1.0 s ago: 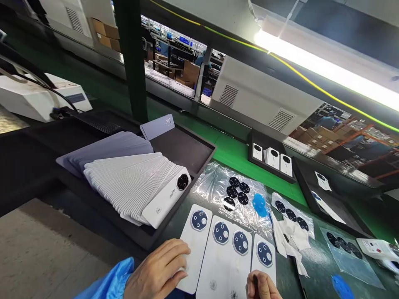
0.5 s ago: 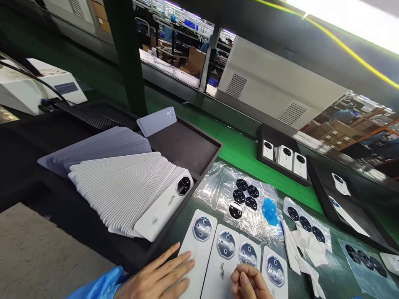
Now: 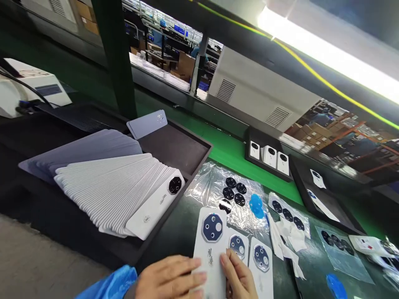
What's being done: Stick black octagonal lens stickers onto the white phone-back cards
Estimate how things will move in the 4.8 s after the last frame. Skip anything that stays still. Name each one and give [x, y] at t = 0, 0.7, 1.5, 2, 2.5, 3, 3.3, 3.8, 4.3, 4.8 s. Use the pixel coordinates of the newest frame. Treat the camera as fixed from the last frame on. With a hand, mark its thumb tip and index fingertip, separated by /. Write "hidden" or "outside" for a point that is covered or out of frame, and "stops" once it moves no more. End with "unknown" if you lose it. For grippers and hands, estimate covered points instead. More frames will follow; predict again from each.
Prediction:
white phone-back card: [207, 264] [244, 294] [241, 271] [237, 267] stops

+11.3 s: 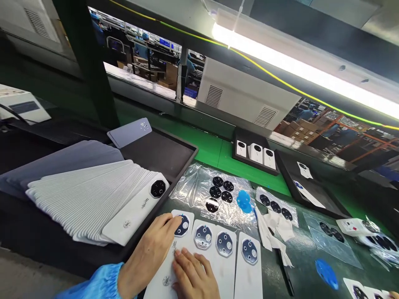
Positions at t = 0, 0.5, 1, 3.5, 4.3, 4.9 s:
left hand: [168, 229]/[185, 222] [172, 227]/[188, 221] [181, 211]/[187, 213] [174, 223]/[184, 210] [175, 220]/[187, 214] [175, 215]/[186, 215]
right hand: [173, 279]/[171, 262] [182, 269]/[174, 260] [182, 270]/[174, 261] [181, 278]/[174, 272] [180, 274]/[172, 267] [181, 271]/[172, 267]

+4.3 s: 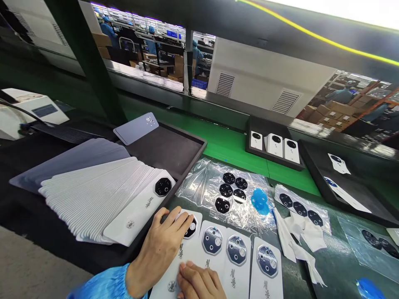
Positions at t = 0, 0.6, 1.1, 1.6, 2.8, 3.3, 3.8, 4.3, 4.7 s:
left hand: [179, 223]/[193, 216] [178, 218]/[192, 218] [178, 218]/[192, 217] [177, 219]/[191, 217] [178, 219]/[185, 214] [179, 219]/[188, 214] [177, 220]/[189, 216] [179, 221]/[189, 215] [179, 218]/[192, 218]

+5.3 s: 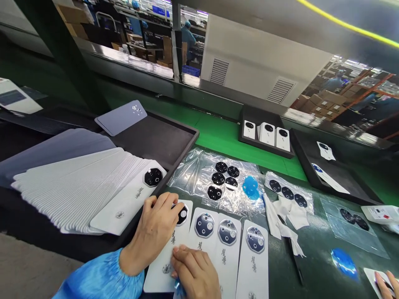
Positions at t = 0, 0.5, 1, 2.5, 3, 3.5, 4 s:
white phone-back card: [171, 245] [174, 253] [175, 253] [179, 246] stops
left hand: [174, 207]/[183, 208] [186, 211]/[193, 211] [182, 209]/[188, 210] [200, 214]/[212, 216] [204, 210]/[212, 220] [198, 236]/[209, 246] [191, 290]/outside
right hand: [178, 268]/[170, 259] [209, 292]/[209, 248] [193, 295]/[186, 268] [200, 284]/[192, 265] [204, 285]/[197, 265] [207, 286]/[199, 265] outside/[249, 277]

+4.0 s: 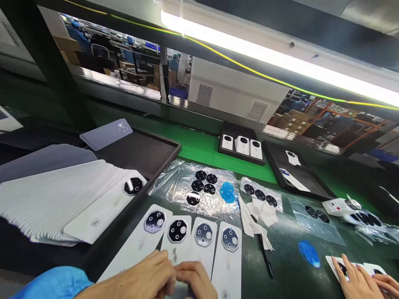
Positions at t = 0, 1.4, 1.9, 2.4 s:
left hand: [161, 284]/[164, 298] [203, 222]/[210, 226] [204, 220]/[211, 228] [199, 233]/[205, 241]

